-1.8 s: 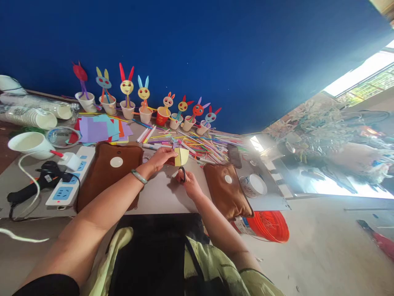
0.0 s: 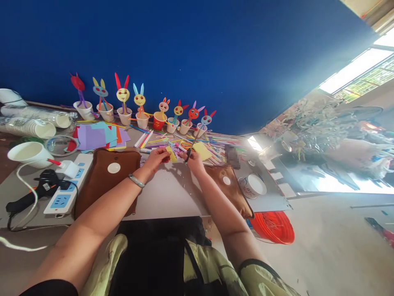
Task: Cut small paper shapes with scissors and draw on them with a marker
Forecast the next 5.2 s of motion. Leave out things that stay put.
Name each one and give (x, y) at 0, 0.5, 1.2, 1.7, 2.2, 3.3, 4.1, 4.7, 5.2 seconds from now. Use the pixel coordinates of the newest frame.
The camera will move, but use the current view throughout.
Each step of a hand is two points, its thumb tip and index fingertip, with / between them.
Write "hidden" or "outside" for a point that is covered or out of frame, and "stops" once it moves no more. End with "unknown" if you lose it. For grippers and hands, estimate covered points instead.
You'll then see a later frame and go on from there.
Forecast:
black-handled scissors: (190, 150) (184, 153) (185, 153) (186, 153) (186, 154) (187, 153) (185, 152) (180, 171) (178, 172)
small yellow paper piece: (172, 154) (171, 152) (173, 152) (173, 152) (173, 152) (170, 156) (173, 159) (164, 153) (166, 153)
left hand: (173, 152)/(170, 154) (172, 150)/(169, 152) (175, 154)/(169, 153) (175, 155)/(170, 153) (174, 156)/(171, 153) (174, 160)/(171, 159) (175, 159)/(172, 163) (167, 147)/(167, 149) (170, 149)/(170, 151)
right hand: (180, 152)/(181, 156) (173, 159)/(174, 162) (176, 158)/(177, 161) (177, 158)/(178, 161) (176, 158)/(178, 161) (178, 158)/(180, 161) (179, 158)/(180, 162) (181, 176)/(178, 188) (179, 177)/(178, 189)

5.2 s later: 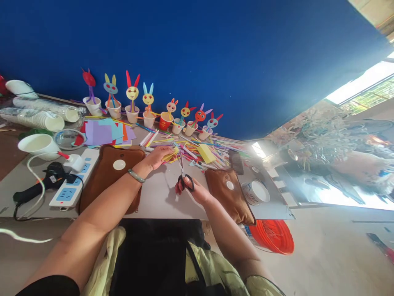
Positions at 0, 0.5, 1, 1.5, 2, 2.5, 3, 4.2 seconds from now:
black-handled scissors: (183, 173) (184, 175) (185, 175) (186, 174) (189, 172) (189, 173) (190, 173) (205, 152)
small yellow paper piece: (172, 154) (171, 154) (172, 155) (174, 160) (175, 161) (174, 162) (174, 163) (181, 160)
left hand: (177, 149)/(176, 151) (177, 149)/(175, 151) (177, 151)/(176, 153) (180, 157)/(175, 161) (181, 159)/(176, 163) (182, 159)/(177, 163) (182, 160)/(177, 164) (183, 163)/(178, 165)
right hand: (185, 178)/(181, 191) (186, 180)/(183, 193) (186, 180)/(184, 192) (190, 177)/(185, 190) (196, 172)/(189, 188) (198, 171)/(192, 189) (199, 172)/(193, 189) (195, 157)/(196, 161)

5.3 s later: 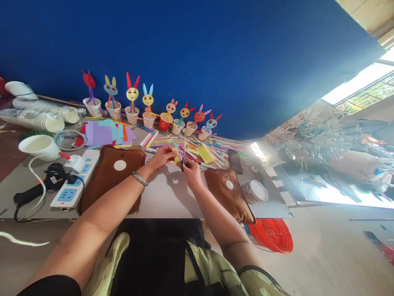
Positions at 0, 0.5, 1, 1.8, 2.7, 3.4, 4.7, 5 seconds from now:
black-handled scissors: (184, 155) (193, 158) (189, 179) (186, 179) (186, 178) (186, 179) (189, 176) (189, 176)
small yellow paper piece: (176, 155) (175, 153) (172, 149) (172, 150) (173, 149) (173, 151) (177, 157) (177, 157)
left hand: (179, 153)/(174, 154) (180, 154)/(177, 155) (175, 148)/(171, 152) (175, 149)/(171, 153) (175, 149)/(171, 153) (177, 152)/(174, 154) (182, 165)/(180, 166) (182, 164)/(181, 166)
right hand: (178, 162)/(180, 166) (185, 162)/(187, 167) (195, 186)/(188, 195) (192, 187)/(187, 196) (192, 187)/(187, 196) (192, 186)/(187, 196) (196, 179)/(189, 192) (197, 179)/(191, 193)

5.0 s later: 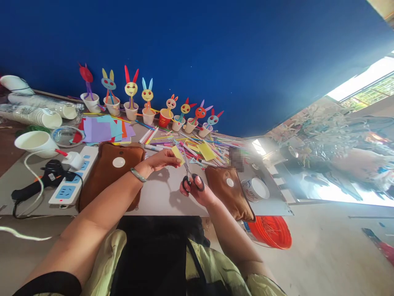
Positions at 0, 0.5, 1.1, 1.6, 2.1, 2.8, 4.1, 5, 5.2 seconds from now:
black-handled scissors: (189, 173) (188, 174) (188, 174) (187, 173) (187, 173) (187, 173) (190, 170) (198, 157) (192, 158)
left hand: (182, 162)/(181, 163) (182, 162)/(181, 163) (180, 157)/(178, 159) (181, 161)/(180, 162) (182, 162)/(180, 163) (183, 165)/(180, 166) (180, 153)/(178, 153) (183, 157)/(180, 157) (183, 158)/(181, 159)
right hand: (197, 177)/(191, 190) (194, 178)/(191, 192) (193, 180)/(191, 193) (194, 178)/(189, 190) (194, 177)/(189, 191) (194, 175)/(189, 190) (193, 175)/(196, 171) (191, 162)/(191, 167) (185, 158)/(187, 163)

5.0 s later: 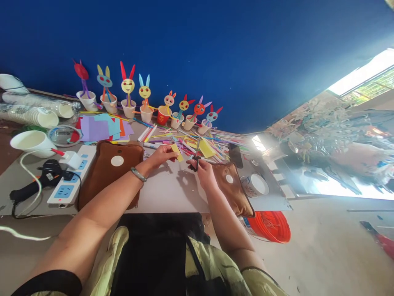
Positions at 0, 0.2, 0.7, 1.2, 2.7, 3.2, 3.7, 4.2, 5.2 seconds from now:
black-handled scissors: (197, 155) (191, 155) (187, 156) (185, 168) stops
left hand: (182, 154)/(179, 155) (182, 156)/(180, 156) (179, 151)/(178, 152) (179, 152)/(178, 153) (179, 146)/(174, 148) (183, 153)/(178, 157) (183, 155)/(178, 158) (184, 156)/(180, 156) (181, 152)/(179, 155)
right hand: (191, 160)/(190, 165) (184, 156)/(186, 160) (182, 156)/(185, 163) (189, 173)/(191, 168) (183, 156)/(183, 160) (179, 161)/(179, 163) (182, 157)/(182, 160) (182, 156)/(181, 161) (177, 160)/(180, 158)

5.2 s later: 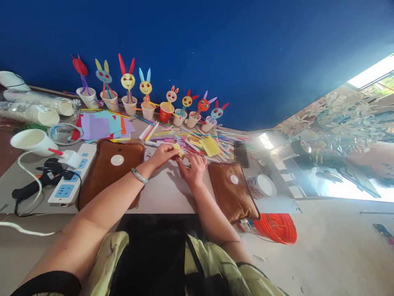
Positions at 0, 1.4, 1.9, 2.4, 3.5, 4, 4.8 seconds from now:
left hand: (182, 151)/(181, 154) (183, 151)/(181, 153) (181, 156)/(179, 155) (179, 153)/(181, 153) (179, 152)/(177, 153) (179, 153)/(177, 154) (178, 154)/(172, 146)
right hand: (179, 159)/(182, 157) (185, 156)/(186, 158) (184, 158)/(185, 160) stops

